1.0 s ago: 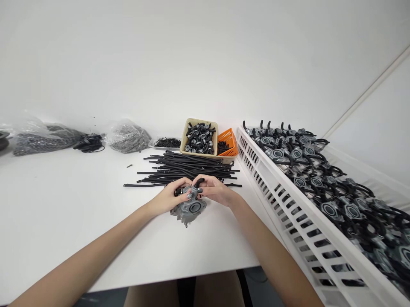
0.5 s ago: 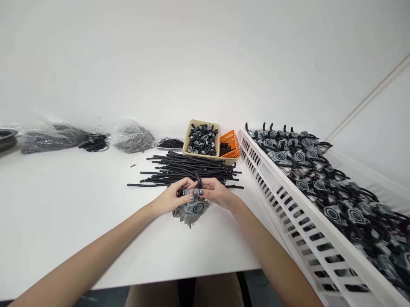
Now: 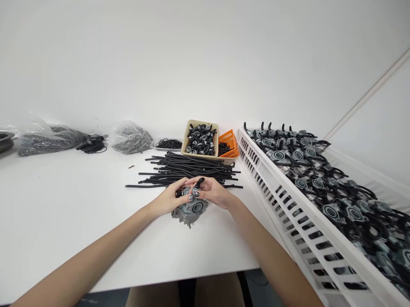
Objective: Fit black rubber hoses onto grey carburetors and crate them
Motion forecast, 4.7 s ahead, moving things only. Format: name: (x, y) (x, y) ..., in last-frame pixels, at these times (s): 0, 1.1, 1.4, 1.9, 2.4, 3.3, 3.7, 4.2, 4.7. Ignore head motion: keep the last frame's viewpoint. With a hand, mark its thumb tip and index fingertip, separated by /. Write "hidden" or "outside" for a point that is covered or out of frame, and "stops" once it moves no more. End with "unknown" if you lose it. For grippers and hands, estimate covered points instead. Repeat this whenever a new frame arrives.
grey carburetor: (190, 207) (190, 207) (190, 207) (189, 206) (188, 207) (191, 206) (192, 197) (174, 182) (174, 181)
metal cap with black elbow: (198, 185) (198, 183) (199, 183) (197, 183) (199, 182) (201, 187) (203, 175) (178, 156) (176, 156)
black rubber hose: hidden hidden hidden hidden hidden hidden hidden (210, 174) (227, 168)
left hand: (194, 194)/(193, 190) (194, 194)/(193, 190) (194, 194)/(193, 192) (194, 191)/(192, 193) (193, 193)/(189, 193) (188, 190)/(195, 188) (186, 182)/(195, 180) (165, 168)/(174, 167) (164, 168)/(172, 166)
right hand: (195, 193)/(190, 187) (197, 193)/(192, 183) (196, 191)/(189, 190) (193, 192)/(188, 189) (196, 187)/(189, 186) (196, 196)/(191, 192) (203, 178)/(197, 174) (219, 169)/(214, 169) (241, 158)/(242, 157)

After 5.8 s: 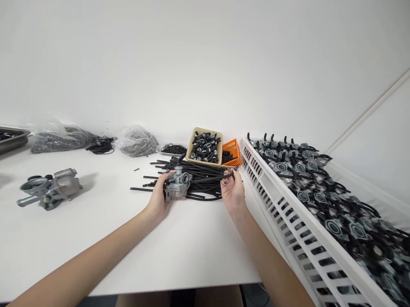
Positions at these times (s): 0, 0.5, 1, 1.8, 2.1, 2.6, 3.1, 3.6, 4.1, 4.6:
black rubber hose: (221, 178) (226, 178) (222, 177) (216, 182) (214, 185) stops
right hand: (234, 168)/(233, 170) (233, 170)/(234, 173) (233, 172)/(234, 174) (197, 187)/(199, 189) (190, 195)/(194, 194) (190, 196)/(195, 196) stops

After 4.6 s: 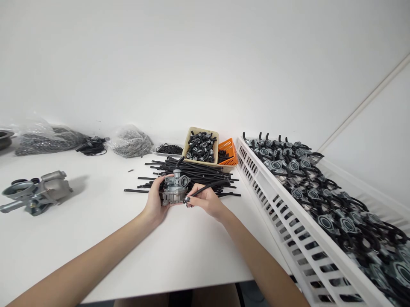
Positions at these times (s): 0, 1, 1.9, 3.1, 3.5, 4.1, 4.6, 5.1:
black rubber hose: (208, 187) (207, 186) (209, 198) (194, 189) (193, 189) stops
right hand: (185, 200)/(190, 198) (184, 201)/(190, 200) (180, 205)/(183, 204) (184, 200)/(194, 189) (185, 200)/(199, 190) (185, 198)/(199, 193) (184, 199)/(199, 194) (186, 195)/(197, 183)

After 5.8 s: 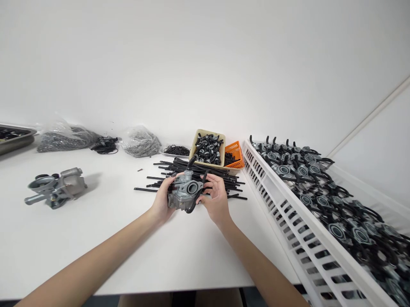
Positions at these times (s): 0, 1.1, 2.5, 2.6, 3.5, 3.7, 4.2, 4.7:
grey carburetor: (184, 191) (185, 192) (185, 200) (185, 200) (184, 183) (180, 182) (184, 186) (188, 187)
metal cap with black elbow: (191, 164) (192, 164) (190, 175) (190, 175) (185, 160) (184, 160) (188, 163) (194, 166)
black rubber hose: (199, 193) (195, 201) (191, 215) (191, 215) (185, 194) (185, 190) (191, 191) (192, 192)
right hand: (193, 197)/(207, 176) (193, 198)/(197, 176) (193, 216)/(196, 171) (193, 217)/(196, 172) (203, 185)/(204, 186) (191, 199)/(190, 197) (198, 193)/(197, 195) (192, 194)/(199, 173)

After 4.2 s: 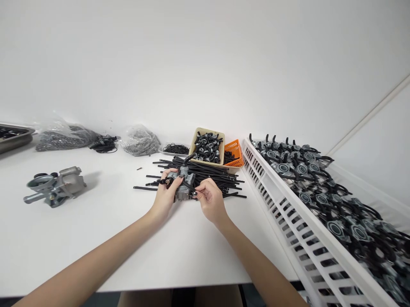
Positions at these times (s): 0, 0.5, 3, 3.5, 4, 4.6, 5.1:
metal cap with black elbow: hidden hidden hidden hidden hidden (216, 145) (221, 154)
left hand: (183, 176)/(177, 172) (188, 179)/(182, 174) (194, 208)/(184, 210) (195, 211)/(188, 213) (195, 212)/(188, 215) (193, 217)/(187, 220) (195, 215)/(186, 219)
right hand: (197, 191)/(196, 194) (191, 193)/(197, 171) (340, 173)/(356, 161) (331, 175)/(343, 164) (338, 167)/(350, 160) (215, 148)/(214, 147) (219, 155)/(219, 156)

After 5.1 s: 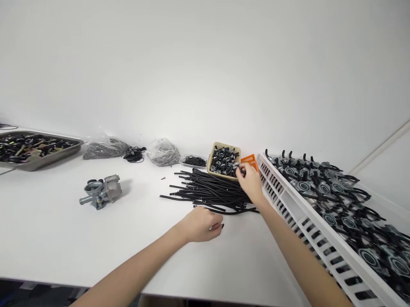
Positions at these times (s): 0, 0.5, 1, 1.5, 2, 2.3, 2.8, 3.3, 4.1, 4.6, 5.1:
grey carburetor: (102, 192) (149, 211) (195, 229) (226, 240) (228, 234) (227, 231) (222, 229) stops
metal cap with black elbow: (241, 169) (243, 192) (241, 195) (237, 197) (241, 202) (242, 210) (236, 203) stops
right hand: (239, 169)/(238, 170) (243, 193)/(244, 200) (242, 195)/(243, 201) (238, 196)/(239, 203) (241, 195)/(248, 206) (237, 208)/(245, 218) (231, 204)/(231, 205) (235, 211)/(230, 210) (235, 210)/(231, 210) stops

